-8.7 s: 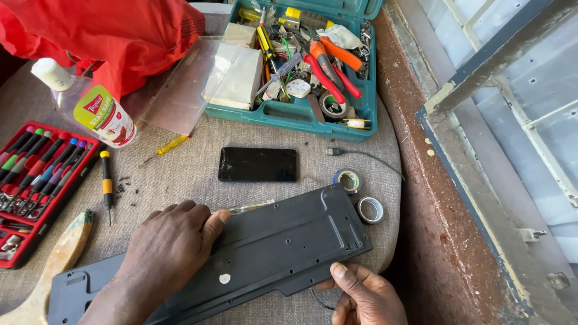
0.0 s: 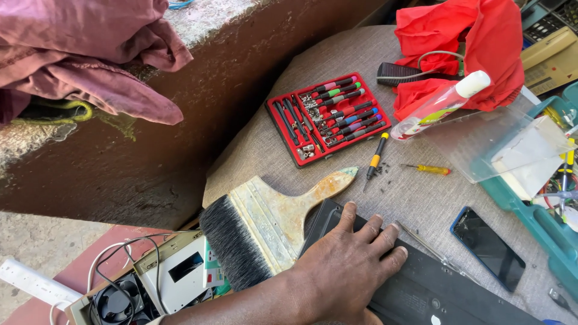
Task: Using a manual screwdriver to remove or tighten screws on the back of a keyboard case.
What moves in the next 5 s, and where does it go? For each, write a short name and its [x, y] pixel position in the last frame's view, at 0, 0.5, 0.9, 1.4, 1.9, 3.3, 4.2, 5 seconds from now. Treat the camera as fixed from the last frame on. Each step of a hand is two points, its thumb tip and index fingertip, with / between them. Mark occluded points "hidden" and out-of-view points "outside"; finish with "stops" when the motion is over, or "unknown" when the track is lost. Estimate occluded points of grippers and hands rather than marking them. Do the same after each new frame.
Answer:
black keyboard: [429, 293] [434, 297] [379, 290] [401, 286] [409, 291] [431, 300] [427, 298] [428, 296]
clear-handled tester screwdriver: [438, 257] [438, 257] [438, 257] [438, 257] [438, 257] [439, 248] [420, 249] [442, 240]

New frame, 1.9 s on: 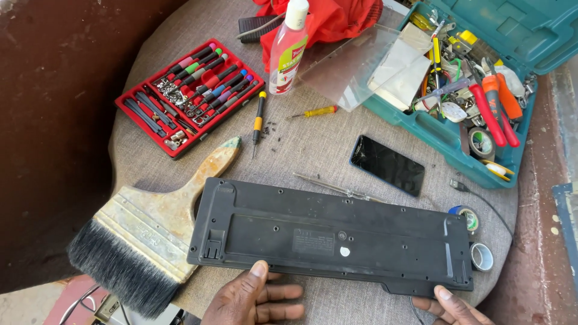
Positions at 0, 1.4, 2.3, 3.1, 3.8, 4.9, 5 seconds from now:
black keyboard: [331, 237] [334, 241] [329, 242] [318, 242] stops
clear-handled tester screwdriver: [343, 191] [338, 189] [308, 200] [277, 191] [233, 192] [180, 197] [176, 194]
left hand: [264, 260]/[286, 269] [259, 258]/[276, 277] [247, 264]/[262, 264] [224, 248]/[243, 267] stops
right hand: [424, 286]/[412, 289] [352, 189]/[359, 195] [331, 214]/[319, 193] [302, 193]/[315, 129] [248, 201]/[245, 128] [191, 192]/[173, 143] [186, 186]/[164, 141]

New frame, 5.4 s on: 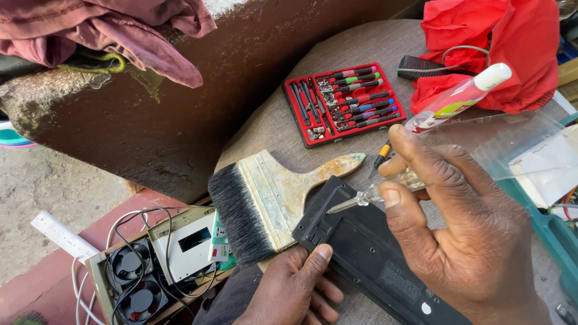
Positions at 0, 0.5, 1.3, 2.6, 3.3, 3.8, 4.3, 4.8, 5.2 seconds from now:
clear-handled tester screwdriver: [379, 191] [375, 189] [380, 190] [379, 186] [385, 194] [388, 192] [570, 193] [497, 248] [483, 244]
left hand: [327, 246]/[330, 270] [328, 246]/[329, 271] [328, 245]/[327, 270] [328, 245]/[330, 269] [328, 245]/[332, 271] [328, 246]/[332, 271] [328, 244]/[335, 269] [319, 256]/[324, 278] unknown
right hand: [387, 183]/[398, 132] [379, 176]/[389, 129] [377, 185]/[398, 128] [364, 174]/[386, 148] [384, 185]/[390, 138] [383, 188]/[400, 135] [521, 161]/[557, 122] [431, 224]/[427, 222] [427, 220]/[428, 230]

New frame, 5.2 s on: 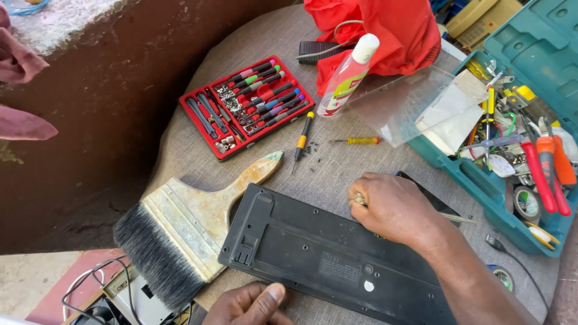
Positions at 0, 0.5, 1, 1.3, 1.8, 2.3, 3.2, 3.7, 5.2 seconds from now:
clear-handled tester screwdriver: [406, 209] [391, 224] [373, 225] [373, 225] [354, 213] [354, 216] [359, 217] [402, 191] [356, 195]
right hand: [355, 201]/[359, 210] [338, 222]/[337, 217] [326, 221]/[324, 212] [323, 221]/[322, 214] [321, 218]/[324, 215] [320, 220]/[320, 215] [320, 216]/[324, 213] [423, 183]/[423, 163] [352, 189]/[384, 165]

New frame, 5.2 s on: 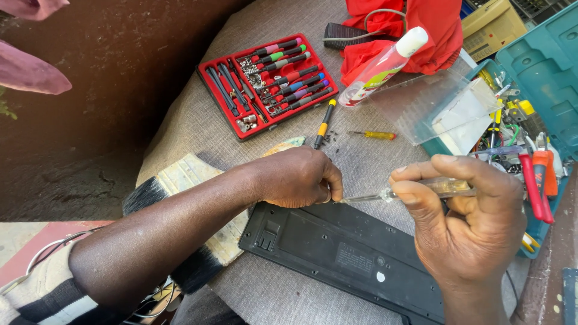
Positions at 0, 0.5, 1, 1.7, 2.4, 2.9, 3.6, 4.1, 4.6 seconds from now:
clear-handled tester screwdriver: [411, 191] [406, 183] [404, 188] [399, 188] [397, 189] [399, 187] [400, 193] [401, 185] [402, 191]
left hand: [323, 192]/[336, 202] [323, 193]/[336, 201] [322, 193]/[336, 201] [322, 192]/[336, 201] [321, 193]/[337, 187] stops
right hand: [406, 185]/[448, 165] [401, 173]/[439, 144] [393, 163]/[428, 158] [406, 173]/[432, 132] [407, 187]/[425, 134] [393, 178]/[416, 137] [386, 193]/[418, 177] [400, 195]/[417, 154] [387, 190]/[434, 171]

